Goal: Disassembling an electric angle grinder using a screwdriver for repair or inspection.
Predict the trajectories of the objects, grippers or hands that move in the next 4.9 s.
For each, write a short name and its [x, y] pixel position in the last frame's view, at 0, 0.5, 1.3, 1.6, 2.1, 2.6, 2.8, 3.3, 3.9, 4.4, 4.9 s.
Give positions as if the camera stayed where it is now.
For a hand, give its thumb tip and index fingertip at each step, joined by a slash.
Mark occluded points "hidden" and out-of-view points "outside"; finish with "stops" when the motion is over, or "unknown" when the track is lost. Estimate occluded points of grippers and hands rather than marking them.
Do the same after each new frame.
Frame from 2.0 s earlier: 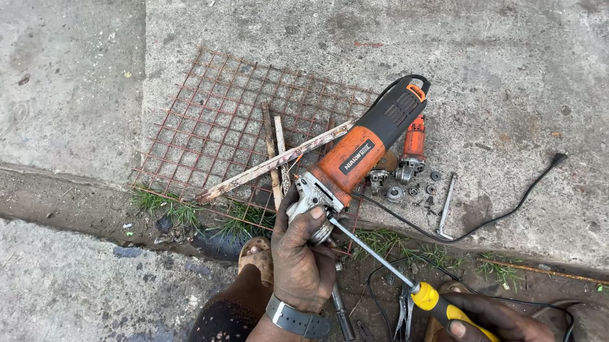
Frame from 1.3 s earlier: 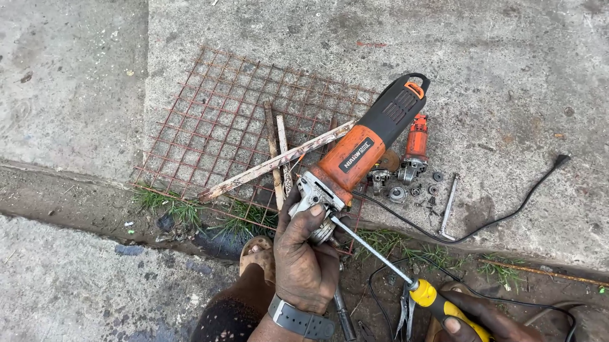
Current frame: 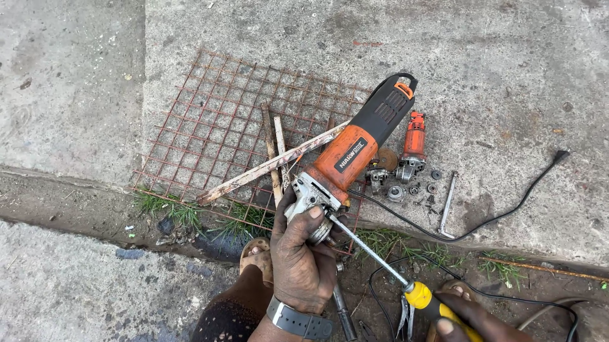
large orange and black angle grinder: [353, 148] [347, 149] [352, 149] [353, 149] [355, 144] [359, 144] [365, 143] [366, 145] [372, 149] [363, 162] [391, 199]
yellow and black screwdriver: [413, 290] [406, 297] [411, 292] [414, 291] [406, 295] [412, 293] [409, 301] [410, 300] [415, 309] [471, 255] [478, 207]
left hand: [313, 216]/[295, 187] [311, 214]/[290, 188] [312, 219]/[295, 188] [312, 217]/[296, 189] [310, 216]/[296, 185] [313, 220]/[294, 183] [315, 220]/[297, 182] [313, 221]/[297, 184] [317, 229]/[299, 186] [313, 216]/[311, 195] [336, 221]/[341, 212]
right hand: [443, 323]/[443, 301] [423, 336]/[429, 304] [438, 326]/[442, 303] [444, 323]/[446, 303] [445, 318]/[434, 307] [433, 337]/[428, 296] [433, 330]/[432, 309] [432, 338]/[431, 296] [448, 325]/[426, 308] [497, 285]/[485, 276] [477, 216]/[490, 212]

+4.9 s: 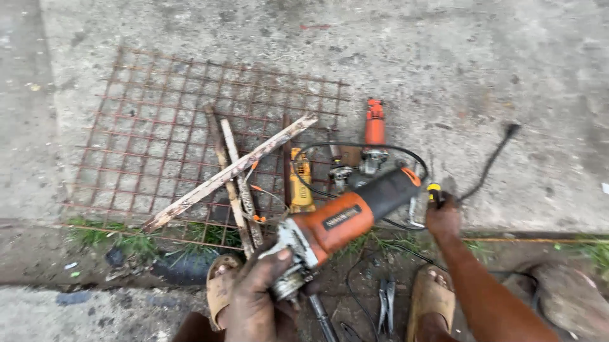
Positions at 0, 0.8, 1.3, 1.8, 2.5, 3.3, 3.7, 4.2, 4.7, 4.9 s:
large orange and black angle grinder: [344, 219] [409, 317] outside outside outside outside outside outside outside outside
metal locking pliers: [386, 304] [386, 304] [386, 304] [386, 304] [386, 304] [386, 304] [386, 304] [386, 304] [386, 311] [398, 293]
left hand: [284, 258]/[293, 236] [399, 339]/[372, 235] outside/[385, 262] outside/[392, 277] outside/[394, 273] [404, 341]/[375, 266] [320, 279]/[322, 258] unknown
right hand: [434, 201]/[445, 194] [430, 322]/[400, 311] [454, 302]/[444, 261] [457, 316]/[449, 313] [449, 306]/[445, 321] [433, 309]/[425, 322] [395, 262]/[395, 257] outside/[371, 335] [387, 331]/[392, 332] [400, 313]/[404, 311]

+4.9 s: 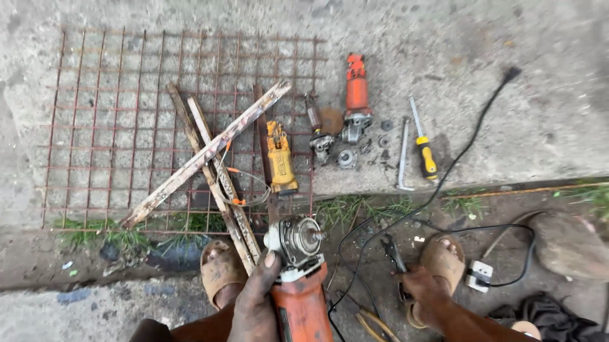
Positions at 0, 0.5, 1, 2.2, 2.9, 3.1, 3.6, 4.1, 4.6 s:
large orange and black angle grinder: [303, 314] outside [342, 323] [343, 340] [308, 306] [283, 301] [294, 304] outside [345, 316]
metal locking pliers: [396, 258] [559, 222] [423, 229] [374, 241] [337, 220] [323, 214] [328, 220] [362, 255] [405, 248]
left hand: [274, 261]/[295, 240] [302, 267]/[309, 228] [323, 269]/[304, 226] [288, 267]/[329, 233] [210, 259]/[247, 204] [165, 257]/[219, 198] [179, 254]/[226, 195] [247, 265]/[315, 224] [321, 266]/[289, 215]
right hand: [399, 277]/[403, 275] [505, 261]/[504, 251] [404, 266]/[400, 223] [377, 272]/[371, 238] [383, 262]/[371, 254] [395, 249]/[378, 235] [406, 241]/[385, 276] [373, 299]/[360, 260] [390, 276]/[383, 237]

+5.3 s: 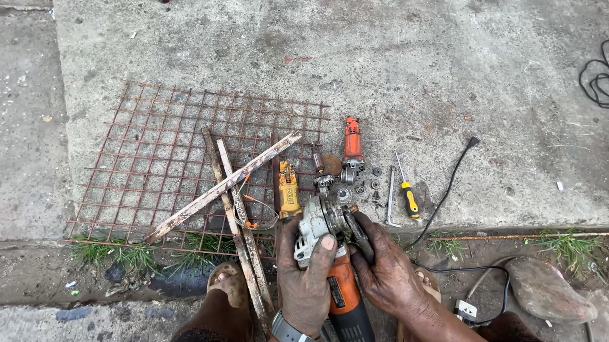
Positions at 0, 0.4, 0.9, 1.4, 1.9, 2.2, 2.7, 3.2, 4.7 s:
large orange and black angle grinder: [341, 287] [340, 285] [328, 276] [341, 296] [315, 266] [311, 266] [316, 271] [342, 285] [340, 285]
metal locking pliers: [360, 237] [359, 234] [357, 225] [368, 218] [328, 205] [322, 207] [329, 208] [366, 227] [359, 232]
left hand: [326, 242]/[308, 215] [324, 239]/[307, 216] [296, 227]/[294, 215] [318, 239]/[326, 213] [260, 217]/[283, 204] [252, 221]/[273, 216] [265, 223]/[285, 209] [329, 236]/[321, 205] [320, 236]/[306, 207]
right hand: [355, 251]/[357, 215] [354, 247]/[358, 212] [356, 243]/[354, 218] [371, 242]/[354, 215] [374, 237]/[379, 213] [368, 253]/[366, 233] [368, 235]/[370, 241] [369, 245]/[368, 217] [359, 243]/[358, 208]

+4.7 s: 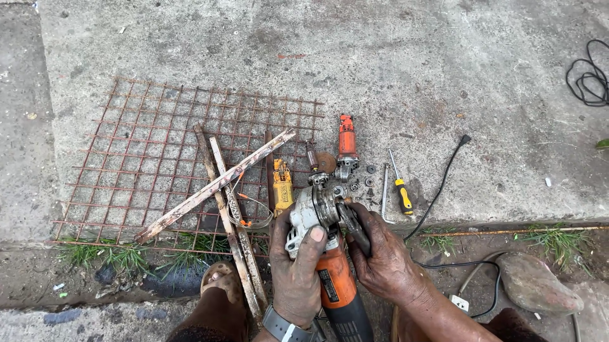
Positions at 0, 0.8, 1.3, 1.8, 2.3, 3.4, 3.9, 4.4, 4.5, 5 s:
large orange and black angle grinder: [336, 283] outside outside outside outside outside outside outside outside outside
metal locking pliers: [355, 230] [315, 322] [291, 335] hidden hidden [297, 311] [283, 319] [280, 316] [280, 314] outside
left hand: [316, 235]/[302, 205] outside/[256, 316] outside/[286, 341] outside outside/[277, 319] outside outside outside outside outside/[318, 299]
right hand: [355, 241]/[354, 206] outside/[332, 301] outside/[308, 291] outside/[310, 299] outside/[310, 284] outside/[336, 317] outside/[321, 297] outside/[317, 301] outside/[321, 298] outside/[338, 301]

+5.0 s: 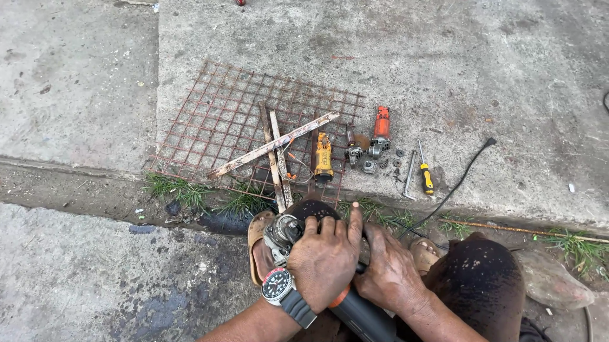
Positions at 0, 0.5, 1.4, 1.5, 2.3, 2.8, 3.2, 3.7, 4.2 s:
large orange and black angle grinder: [328, 290] [335, 284] [337, 289] [338, 288] [341, 280] [355, 275] [380, 285] [388, 264] [369, 232]
metal locking pliers: [360, 261] [365, 265] [368, 267] [368, 266] [365, 255] [382, 251] [422, 278] [440, 153] [398, 223]
left hand: [348, 243]/[354, 203] [348, 240]/[347, 220] [354, 241]/[347, 236] [356, 242]/[349, 235] [352, 273]/[344, 234] [350, 252]/[320, 227] [390, 268]/[351, 222] [400, 241]/[390, 192] [372, 205]/[353, 168]
right hand: [354, 268]/[366, 223] [387, 285]/[386, 276] [381, 286]/[388, 231] [382, 287]/[377, 228] [381, 278]/[374, 246] [391, 295]/[387, 284] [425, 326]/[438, 284] [418, 70]/[423, 47] [401, 272]/[415, 248]

